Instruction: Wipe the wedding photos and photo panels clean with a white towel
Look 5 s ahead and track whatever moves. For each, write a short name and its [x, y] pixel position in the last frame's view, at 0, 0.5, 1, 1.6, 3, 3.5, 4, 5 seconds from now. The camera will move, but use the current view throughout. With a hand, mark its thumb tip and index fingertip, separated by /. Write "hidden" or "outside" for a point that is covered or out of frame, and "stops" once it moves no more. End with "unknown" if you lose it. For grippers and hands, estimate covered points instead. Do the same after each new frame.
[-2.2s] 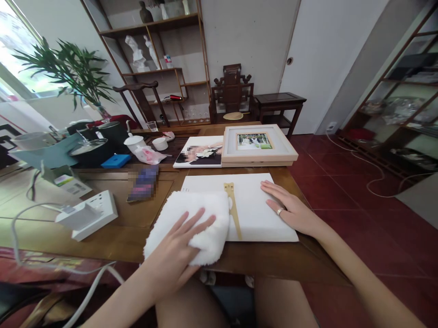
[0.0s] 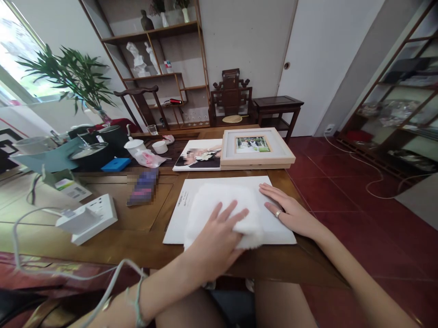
white fluffy towel: [222, 217] [220, 204] [231, 196] [235, 191] [248, 180] [234, 228] [230, 188] [220, 185]
left hand: [243, 249]/[243, 245] [241, 226]/[241, 222] [250, 220]/[247, 215] [257, 210]/[253, 200] [274, 185]/[262, 186] [255, 251]/[253, 246] [251, 204]/[249, 195] [239, 196]/[235, 194]

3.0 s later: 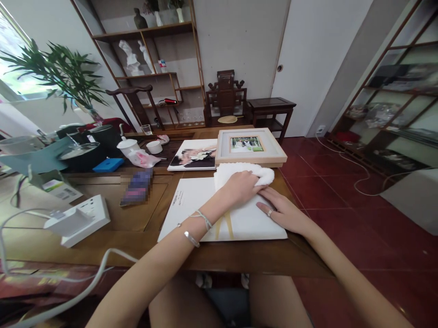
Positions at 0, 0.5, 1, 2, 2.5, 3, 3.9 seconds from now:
white fluffy towel: [242, 179] [229, 225] [224, 186] [215, 184] [207, 212] [200, 191] [177, 234]
left hand: [267, 183]/[256, 185] [249, 247]/[247, 243] [245, 202]/[243, 193] [233, 194]/[230, 192] [219, 237]/[224, 236] [214, 207]/[218, 203] [189, 263]/[186, 272]

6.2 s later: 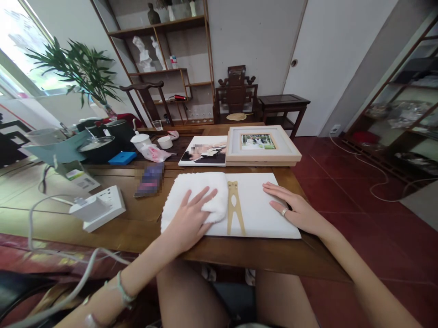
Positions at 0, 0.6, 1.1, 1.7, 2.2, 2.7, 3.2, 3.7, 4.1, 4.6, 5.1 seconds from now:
white fluffy towel: [195, 199] [201, 186] [221, 211] [221, 186] [238, 191] [240, 211] [238, 195] [246, 212] [257, 207] [237, 195] [247, 178]
left hand: [210, 221]/[211, 222] [223, 195]/[221, 193] [236, 238]/[242, 234] [244, 192]/[241, 190] [260, 208]/[259, 204] [266, 227]/[264, 223] [259, 214]/[258, 210] [268, 234]/[267, 229] [282, 232]/[279, 227] [257, 209]/[257, 205] [268, 186]/[263, 187]

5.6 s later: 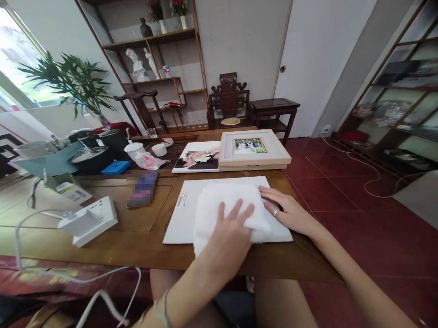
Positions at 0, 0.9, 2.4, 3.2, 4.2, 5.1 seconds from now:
white fluffy towel: [233, 213] [224, 194] [190, 235] [195, 190] [174, 214] [172, 238]
left hand: [248, 237]/[250, 236] [241, 215]/[244, 211] [203, 267]/[205, 274] [212, 206]/[211, 205] [181, 236]/[182, 246] [175, 271]/[167, 287]

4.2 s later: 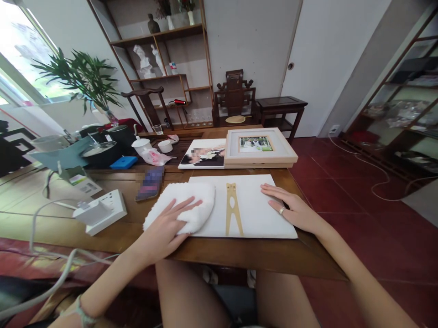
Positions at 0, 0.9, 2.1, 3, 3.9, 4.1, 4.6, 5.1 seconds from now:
white fluffy towel: [181, 208] [179, 230] [196, 220] [217, 209] [237, 193] [248, 225] [239, 192] [258, 233]
left hand: [187, 229]/[188, 238] [182, 261]/[175, 276] [206, 241]/[201, 249] [234, 233]/[240, 228] [255, 216]/[254, 210] [269, 254]/[266, 251] [261, 215]/[257, 207] [284, 267]/[279, 261]

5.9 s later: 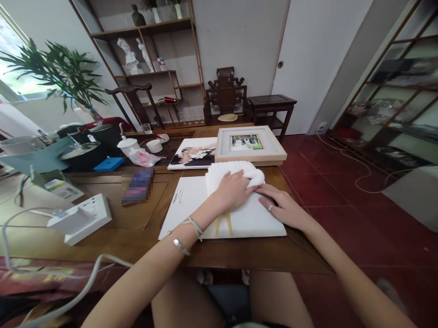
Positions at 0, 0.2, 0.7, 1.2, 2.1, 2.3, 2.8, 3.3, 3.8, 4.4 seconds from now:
white fluffy towel: [233, 179] [223, 184] [226, 210] [224, 206] [214, 221] [221, 239] [206, 183] [186, 217] [182, 209] [173, 209]
left hand: [258, 184]/[251, 184] [242, 198]/[243, 192] [244, 236]/[244, 231] [243, 229]/[242, 224] [231, 248]/[232, 245] [238, 269]/[236, 267] [223, 192]/[217, 193] [196, 240]/[199, 247] [192, 229]/[193, 235] [184, 232]/[183, 241]

